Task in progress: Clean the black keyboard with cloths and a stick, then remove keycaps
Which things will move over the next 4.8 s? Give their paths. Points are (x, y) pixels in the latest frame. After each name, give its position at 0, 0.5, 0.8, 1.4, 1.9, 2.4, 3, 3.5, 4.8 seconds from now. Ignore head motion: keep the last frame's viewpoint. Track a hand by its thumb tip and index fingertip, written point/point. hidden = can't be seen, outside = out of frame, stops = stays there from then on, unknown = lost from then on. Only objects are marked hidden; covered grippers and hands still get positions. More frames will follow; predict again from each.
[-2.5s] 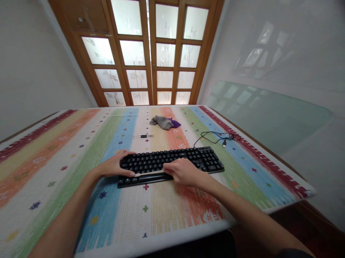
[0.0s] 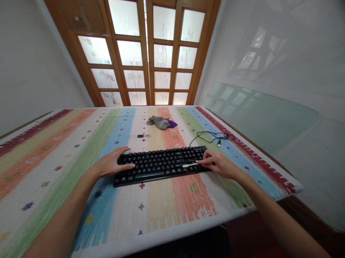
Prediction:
light wooden brush stick: (194, 164) (204, 163) (210, 162) (221, 161) (222, 162) (220, 163) (217, 165) (220, 164) (165, 179)
left hand: (134, 165)/(130, 151) (156, 167)/(154, 156) (157, 171)/(157, 156) (158, 173)/(157, 156) (158, 173)/(157, 156) (156, 171)/(158, 155) (156, 171)/(157, 156) (156, 172)/(157, 156) (149, 166)/(155, 158)
right hand: (201, 164)/(194, 163) (211, 163)/(204, 163) (217, 161)/(211, 162) (226, 162)/(220, 161) (225, 163)/(220, 161) (222, 163)/(216, 161) (223, 167)/(215, 165) (224, 165)/(218, 163) (174, 179)/(166, 177)

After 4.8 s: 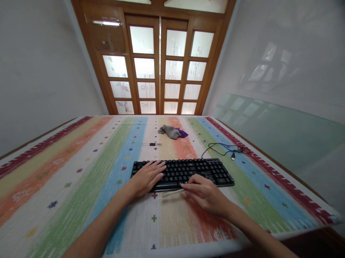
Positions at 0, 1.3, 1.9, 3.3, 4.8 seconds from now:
light wooden brush stick: (179, 191) (155, 190) (181, 188) (219, 186) (247, 178)
left hand: (162, 175)/(167, 168) (148, 156)/(162, 168) (154, 160)/(163, 168) (157, 164)/(163, 168) (157, 165)/(163, 169)
right hand: (188, 192)/(180, 189) (164, 190)/(163, 194) (189, 187)/(184, 190) (226, 186)/(221, 186) (251, 182)/(249, 183)

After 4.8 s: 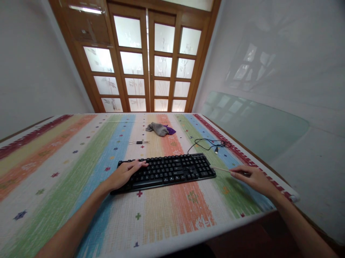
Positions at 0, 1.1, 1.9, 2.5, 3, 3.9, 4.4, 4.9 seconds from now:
light wooden brush stick: (226, 170) (166, 143) (169, 143) stops
left hand: (142, 164)/(149, 167) (141, 163)/(148, 166) (141, 163)/(148, 164) (120, 149)/(129, 152) (121, 149)/(129, 151) (135, 164)/(135, 162) stops
right hand: (230, 174)/(229, 174) (172, 144)/(170, 146) (174, 145)/(174, 145) (196, 144)/(192, 153) (197, 146)/(193, 154) (191, 154)/(190, 158) (190, 154)/(189, 157) (171, 140)/(169, 139)

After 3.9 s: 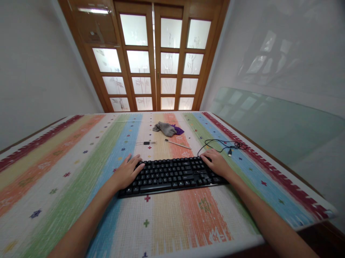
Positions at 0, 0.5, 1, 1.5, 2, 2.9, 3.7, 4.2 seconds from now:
grey cloth: (165, 129) (165, 129) (165, 129) (158, 127) (146, 131) (146, 135) stops
purple cloth: (179, 130) (179, 130) (179, 130) (179, 130) (179, 130) (178, 134) (142, 145) (127, 163)
left hand: (143, 166)/(143, 163) (143, 165)/(143, 162) (143, 165)/(142, 163) (144, 165)/(144, 162) (144, 165)/(144, 162) (144, 165)/(144, 163) (124, 152)/(128, 162) (121, 152)/(122, 164)
right hand: (201, 156)/(200, 160) (200, 156)/(199, 160) (180, 140)/(177, 139) (163, 135)/(162, 130) (154, 138)/(155, 139) (181, 137)/(180, 134) (140, 142)/(138, 140) (125, 170)/(126, 168)

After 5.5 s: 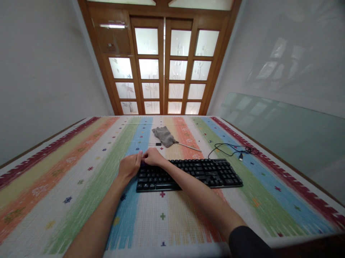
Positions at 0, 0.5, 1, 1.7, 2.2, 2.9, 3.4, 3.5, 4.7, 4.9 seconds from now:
purple cloth: (143, 158) (145, 157) (148, 158) (150, 158) (151, 159) (156, 159) (162, 158) (168, 157) (178, 157) (178, 157)
left hand: (141, 153)/(140, 162) (140, 153)/(140, 159) (144, 156)/(144, 165) stops
right hand: (143, 160)/(142, 161) (145, 153)/(146, 156) (147, 163)/(150, 162) (151, 162)/(153, 161) (156, 163)/(157, 161) (163, 163)/(165, 161) (164, 159)/(167, 158) (167, 159)/(171, 158) (180, 161)/(183, 159) (180, 160)/(183, 159)

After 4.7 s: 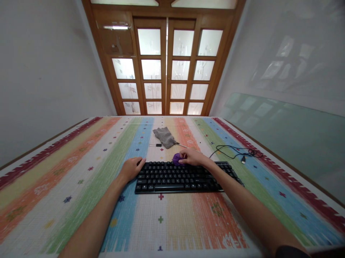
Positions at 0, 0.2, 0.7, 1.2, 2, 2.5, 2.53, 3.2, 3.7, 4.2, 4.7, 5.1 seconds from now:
purple cloth: (177, 158) (177, 158) (176, 159) (185, 153) (185, 158) (191, 158) (191, 158) (193, 155) (200, 158) (199, 157) (204, 157) (203, 158)
right hand: (179, 162)/(183, 161) (179, 162)/(183, 161) (179, 162)/(179, 164) (184, 155)/(182, 156) (185, 160)/(183, 160) (194, 162)/(193, 162) (194, 162)/(194, 162) (194, 157)/(192, 157) (202, 163)/(200, 162) (202, 161)/(200, 161) (206, 160)/(204, 161) (206, 161)/(205, 162)

